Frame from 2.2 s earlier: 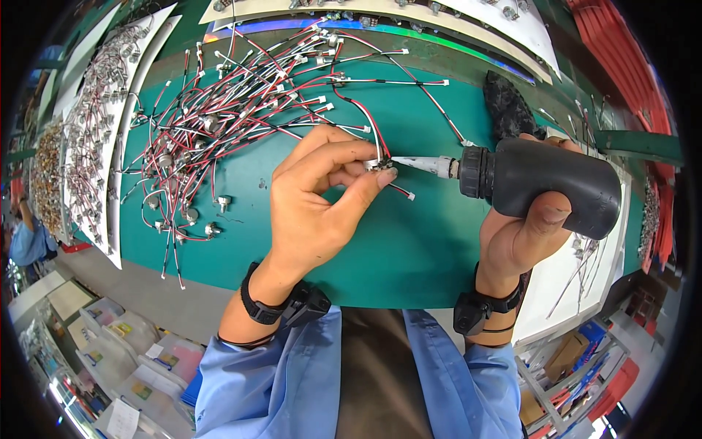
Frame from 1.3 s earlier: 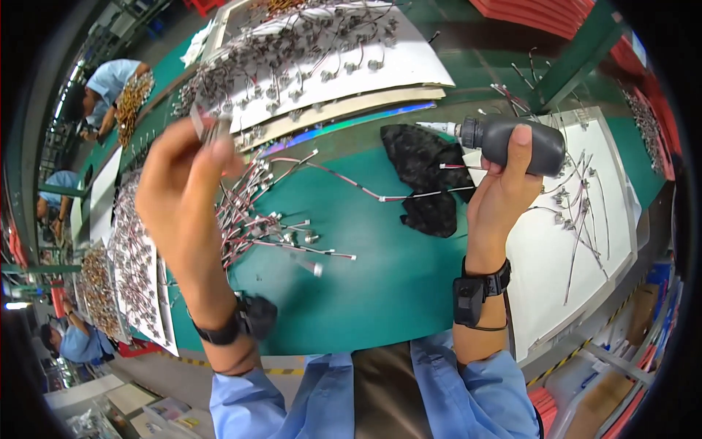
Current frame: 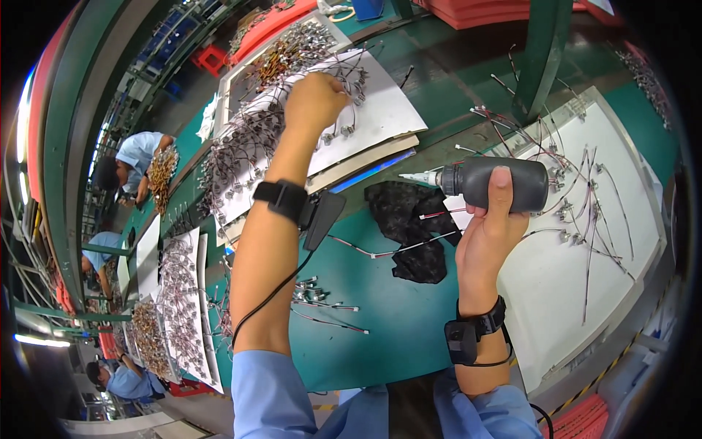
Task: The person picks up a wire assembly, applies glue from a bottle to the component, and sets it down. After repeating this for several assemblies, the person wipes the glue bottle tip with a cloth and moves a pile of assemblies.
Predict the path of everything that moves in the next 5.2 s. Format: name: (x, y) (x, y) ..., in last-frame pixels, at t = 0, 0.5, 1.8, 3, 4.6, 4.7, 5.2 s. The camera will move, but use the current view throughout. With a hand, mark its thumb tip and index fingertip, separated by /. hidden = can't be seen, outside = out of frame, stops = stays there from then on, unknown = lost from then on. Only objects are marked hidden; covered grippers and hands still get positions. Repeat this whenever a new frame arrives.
black glue bottle: (494, 183) (495, 182) (403, 209) (419, 205) (339, 303) stops
potentiometer with red, white and black wires: hidden hidden hidden (192, 312) (311, 307) stops
left hand: (345, 99)/(335, 91) (372, 116)/(363, 107) (288, 315)/(281, 305) (204, 315)/(208, 318) (313, 315)/(307, 305) stops
right hand: (503, 170)/(499, 166) (509, 169)/(504, 169) (409, 191)/(410, 189) (427, 184)/(424, 187) (323, 327)/(352, 252) (323, 329)/(351, 252) (322, 332)/(347, 256)

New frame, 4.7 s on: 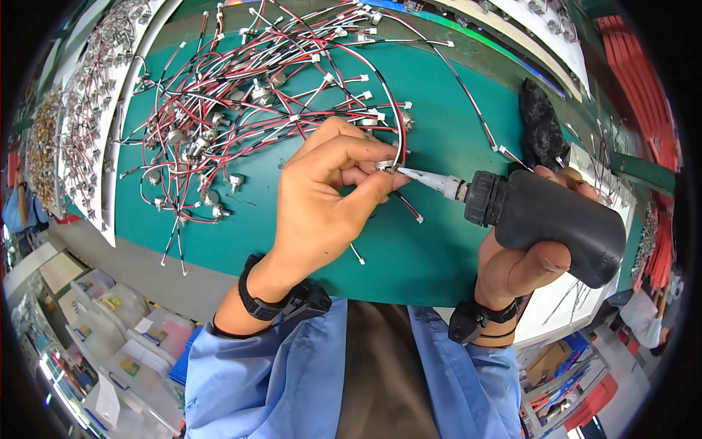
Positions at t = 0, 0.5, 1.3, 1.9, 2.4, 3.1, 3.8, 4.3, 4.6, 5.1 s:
black glue bottle: (543, 218) (541, 219) (541, 217) (543, 217) (544, 215) (566, 206) (544, 205) (537, 206) (569, 178) (559, 180)
right hand: (554, 267)/(584, 170) (542, 270)/(581, 169) (528, 272)/(577, 173) (536, 269)/(583, 176) (537, 258)/(585, 178) (606, 249)/(601, 169) (564, 249)/(577, 155) (561, 249)/(568, 152) (612, 207)/(592, 147) (597, 203)/(580, 137)

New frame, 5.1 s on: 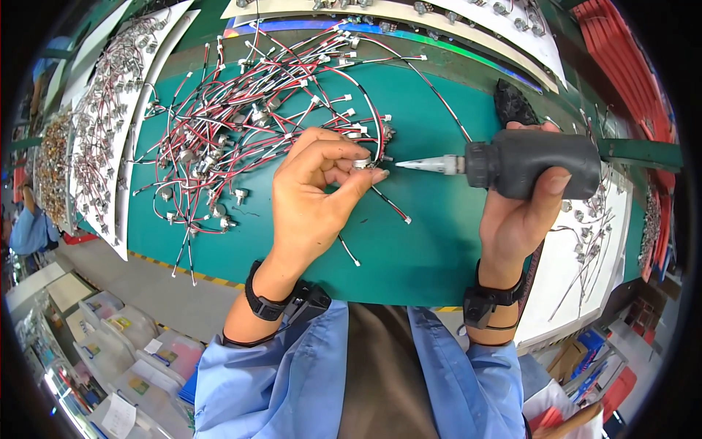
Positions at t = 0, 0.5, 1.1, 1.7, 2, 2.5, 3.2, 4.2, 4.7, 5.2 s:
black glue bottle: (531, 165) (506, 167) (537, 154) (532, 156) (530, 157) (524, 162) (514, 170) (505, 201) (504, 202) (544, 183)
left hand: (372, 174)/(364, 155) (372, 174)/(365, 152) (371, 173)/(362, 149) (366, 168)/(355, 141) (364, 169)/(357, 145) (365, 169)/(363, 144) (363, 168)/(360, 144) (357, 169)/(361, 145) (362, 169)/(363, 144) (370, 169)/(363, 146)
right hand: (569, 177)/(548, 122) (512, 179)/(527, 124) (576, 157)/(557, 119) unknown

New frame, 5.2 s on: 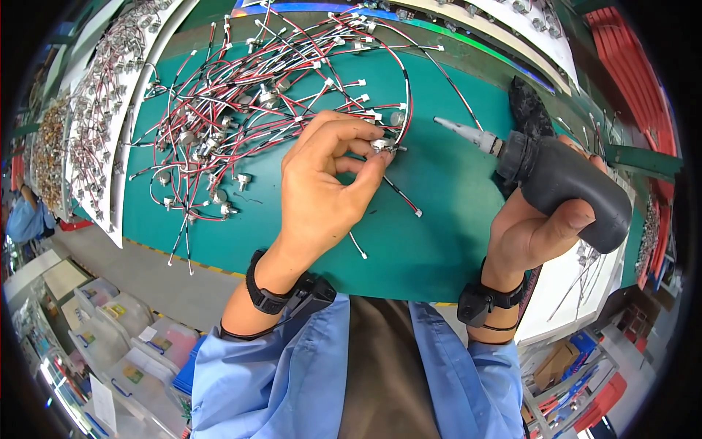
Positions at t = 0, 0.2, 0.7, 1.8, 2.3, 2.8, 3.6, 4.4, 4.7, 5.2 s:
black glue bottle: (562, 184) (559, 186) (573, 153) (575, 152) (573, 152) (575, 152) (585, 157) (593, 164) (595, 165) (588, 159)
potentiometer with red, white and black wires: (387, 144) (386, 142) (388, 140) (354, 122) (358, 124) (364, 123) (373, 122) (397, 113) (406, 116) (420, 126)
left hand: (384, 158)/(378, 134) (382, 155)/(377, 133) (380, 156)/(374, 130) (321, 128)/(346, 106) (334, 133)/(353, 110) (337, 131)/(360, 107) (357, 132)/(373, 108) (386, 133)/(392, 101) (393, 136)/(393, 108) (399, 142)/(406, 128)
right hand: (587, 224)/(595, 154) (590, 220)/(588, 147) (613, 175)/(593, 136) (614, 168)/(595, 141) (613, 168)/(593, 143) (614, 168)/(593, 142) (622, 174)/(604, 148) (626, 182)/(611, 157) (626, 183)/(611, 156) (620, 175)/(602, 149)

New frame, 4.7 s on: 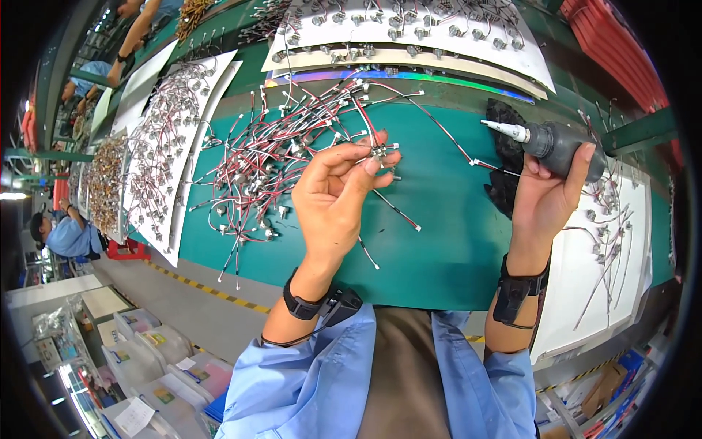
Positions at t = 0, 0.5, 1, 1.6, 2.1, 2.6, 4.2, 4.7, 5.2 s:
black glue bottle: (559, 148) (552, 146) (548, 144) (537, 146) (541, 148) (547, 168) (515, 199) (509, 200) (526, 191)
potentiometer with red, white and black wires: (378, 149) (392, 155) (402, 149) (400, 153) (412, 155) (397, 160) (398, 167) stops
left hand: (372, 164)/(369, 146) (380, 169)/(382, 158) (380, 162)/(384, 156) (389, 175)/(392, 172) (401, 182)/(407, 172) (396, 183)/(388, 157) stops
right hand: (593, 151)/(574, 134) (586, 147)/(565, 132) (583, 144)/(562, 127) (576, 145)/(550, 122) (579, 148)/(555, 122) (589, 174)/(564, 134) (528, 275)/(550, 159) (515, 281)/(548, 161) (545, 244)/(562, 146)

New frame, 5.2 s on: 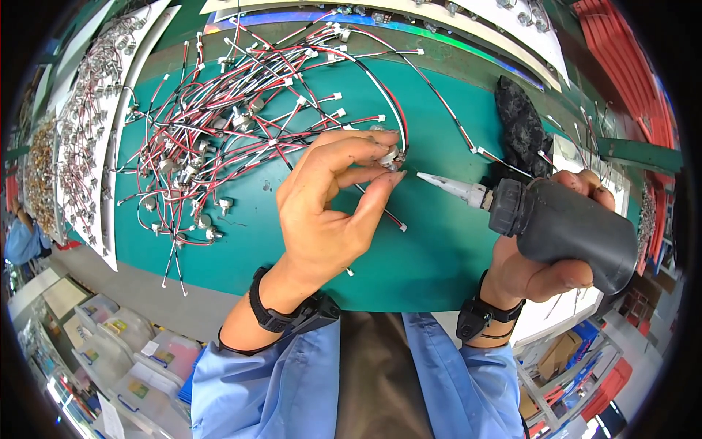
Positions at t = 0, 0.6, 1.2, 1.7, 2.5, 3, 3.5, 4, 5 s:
black glue bottle: (563, 227) (543, 256) (533, 260) (531, 262) (529, 268) (593, 197) (620, 215) (618, 213) (621, 208)
potentiometer with red, white and black wires: (394, 158) (394, 157) (394, 158) (395, 159) (396, 160) (386, 147) hidden (528, 18) (514, 4)
left hand: (387, 176)/(379, 145) (386, 175)/(377, 142) (385, 177)/(380, 141) (386, 178)/(383, 144) (390, 176)/(387, 146) (383, 172)/(367, 136) unknown
right hand: (577, 308)/(606, 183) (525, 344)/(604, 225) (498, 344)/(602, 241) (493, 343)/(602, 247) (489, 348)/(605, 252) (590, 197)/(627, 182) (633, 215)/(630, 208) (629, 206)/(627, 204) (634, 210)/(625, 198)

